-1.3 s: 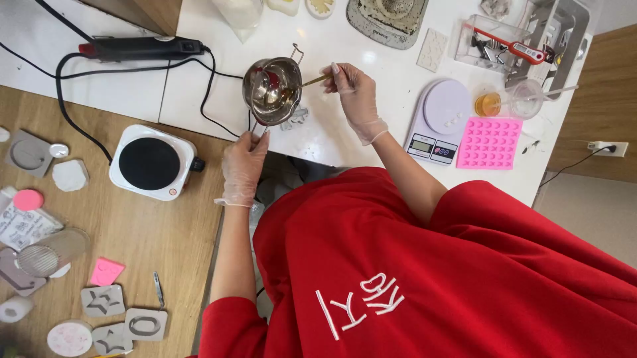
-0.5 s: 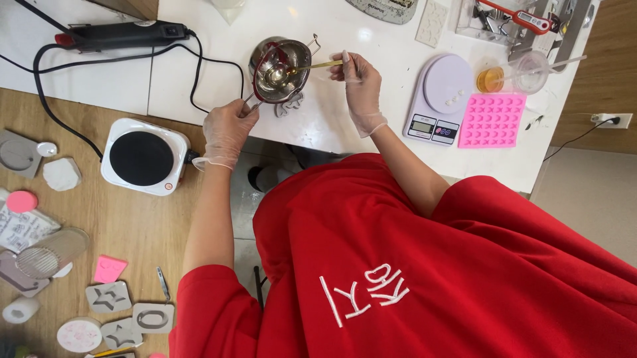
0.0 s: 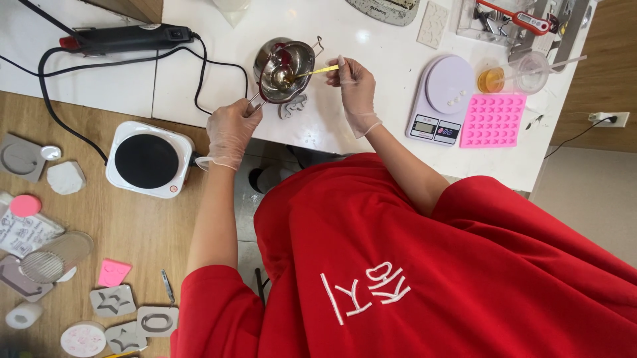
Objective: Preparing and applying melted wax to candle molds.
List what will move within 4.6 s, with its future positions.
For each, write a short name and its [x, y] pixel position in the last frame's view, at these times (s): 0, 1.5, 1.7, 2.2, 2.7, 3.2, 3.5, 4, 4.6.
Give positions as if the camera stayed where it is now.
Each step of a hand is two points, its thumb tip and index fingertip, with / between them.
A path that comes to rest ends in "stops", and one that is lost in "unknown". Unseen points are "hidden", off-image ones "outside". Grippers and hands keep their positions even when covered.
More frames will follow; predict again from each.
long gold spoon: [317, 72] [327, 88] [325, 90] [327, 81] [310, 71] [308, 76] [321, 80] [325, 85] [322, 89]
right hand: [340, 59]/[328, 64] [350, 75]/[341, 80] [340, 83]/[334, 88] [363, 65]/[350, 71] [335, 57]/[323, 63] [339, 63]/[328, 69] [352, 66]/[341, 71] [354, 68]/[344, 75] [333, 89]/[330, 93]

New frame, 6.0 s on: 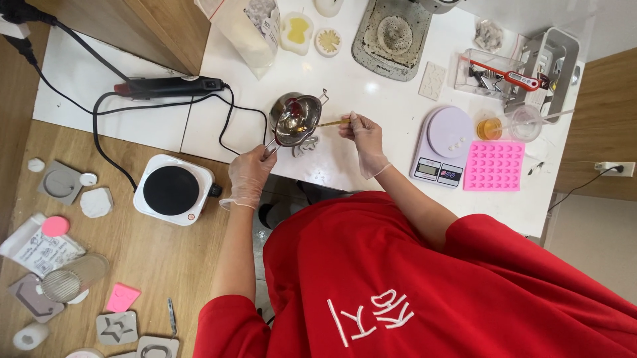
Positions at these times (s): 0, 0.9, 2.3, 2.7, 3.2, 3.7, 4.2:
long gold spoon: [327, 124] [338, 134] [320, 121] [333, 129] [336, 134] [334, 133] [322, 119]
right hand: [353, 113]/[343, 117] [357, 126]/[349, 129] [344, 111]/[333, 115] [361, 116]/[351, 121] [355, 129]/[348, 131] [355, 126]/[347, 129] [343, 113]/[332, 113]

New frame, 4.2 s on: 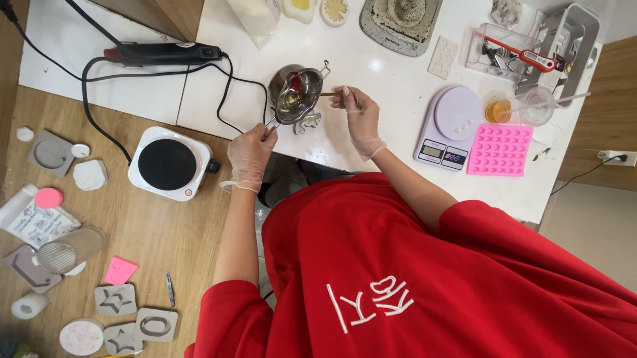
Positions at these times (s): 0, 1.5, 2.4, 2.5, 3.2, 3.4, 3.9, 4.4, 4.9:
long gold spoon: [322, 94] [334, 118] [320, 99] [321, 101] [341, 114] [341, 112] [339, 115] [326, 96] [325, 105]
right hand: [345, 88]/[334, 88] [349, 123]/[345, 124] [345, 89]/[333, 93] [347, 91]/[336, 95] [369, 102]/[359, 107] [364, 106]/[355, 109] [358, 111]/[352, 115] [353, 91]/[342, 91] [353, 95]/[343, 99]

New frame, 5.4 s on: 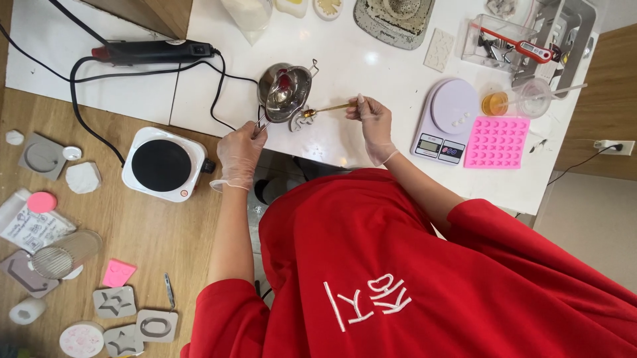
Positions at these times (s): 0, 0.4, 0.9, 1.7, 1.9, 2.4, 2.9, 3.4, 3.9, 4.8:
long gold spoon: [330, 108] [329, 110] [327, 99] [314, 98] [313, 100] [329, 108] [326, 115] [324, 90] [312, 96] [331, 105]
right hand: [360, 95]/[350, 101] [343, 110]/[339, 114] [354, 91]/[343, 92] [339, 89]/[327, 94] [343, 88]/[333, 93] [358, 97]/[348, 101] [341, 119]/[338, 120] [357, 80]/[343, 84] [338, 85]/[327, 90] [354, 97]/[344, 100]

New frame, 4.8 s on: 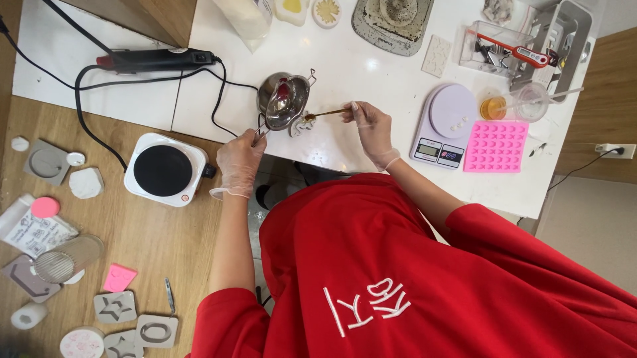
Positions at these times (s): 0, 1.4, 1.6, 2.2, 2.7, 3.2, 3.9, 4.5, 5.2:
long gold spoon: [330, 112] [314, 104] [321, 106] [328, 113] [326, 113] [316, 99] [330, 109] [327, 115] [319, 93]
right hand: [353, 104]/[344, 107] [341, 93]/[331, 98] [351, 93]/[340, 98] [348, 104]/[339, 107] [346, 103]/[339, 108] [338, 91]/[327, 93] [359, 97]/[350, 102] [342, 117]/[338, 118] [343, 89]/[333, 89]

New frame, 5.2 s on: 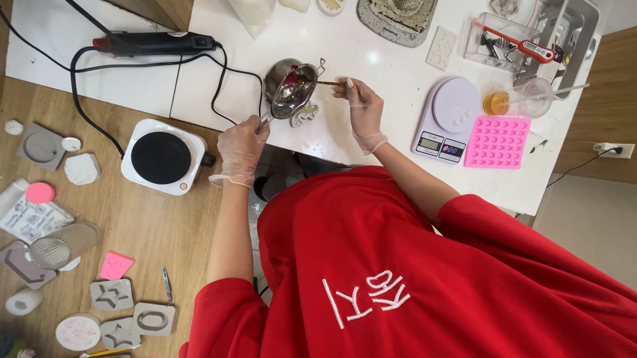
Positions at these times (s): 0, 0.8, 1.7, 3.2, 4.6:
long gold spoon: [323, 83] [332, 96] [331, 102] [334, 99] [316, 92]
right hand: [349, 79]/[338, 79] [363, 86]/[353, 90] [349, 98]/[342, 100] [362, 86]/[352, 92] [344, 83]/[335, 87]

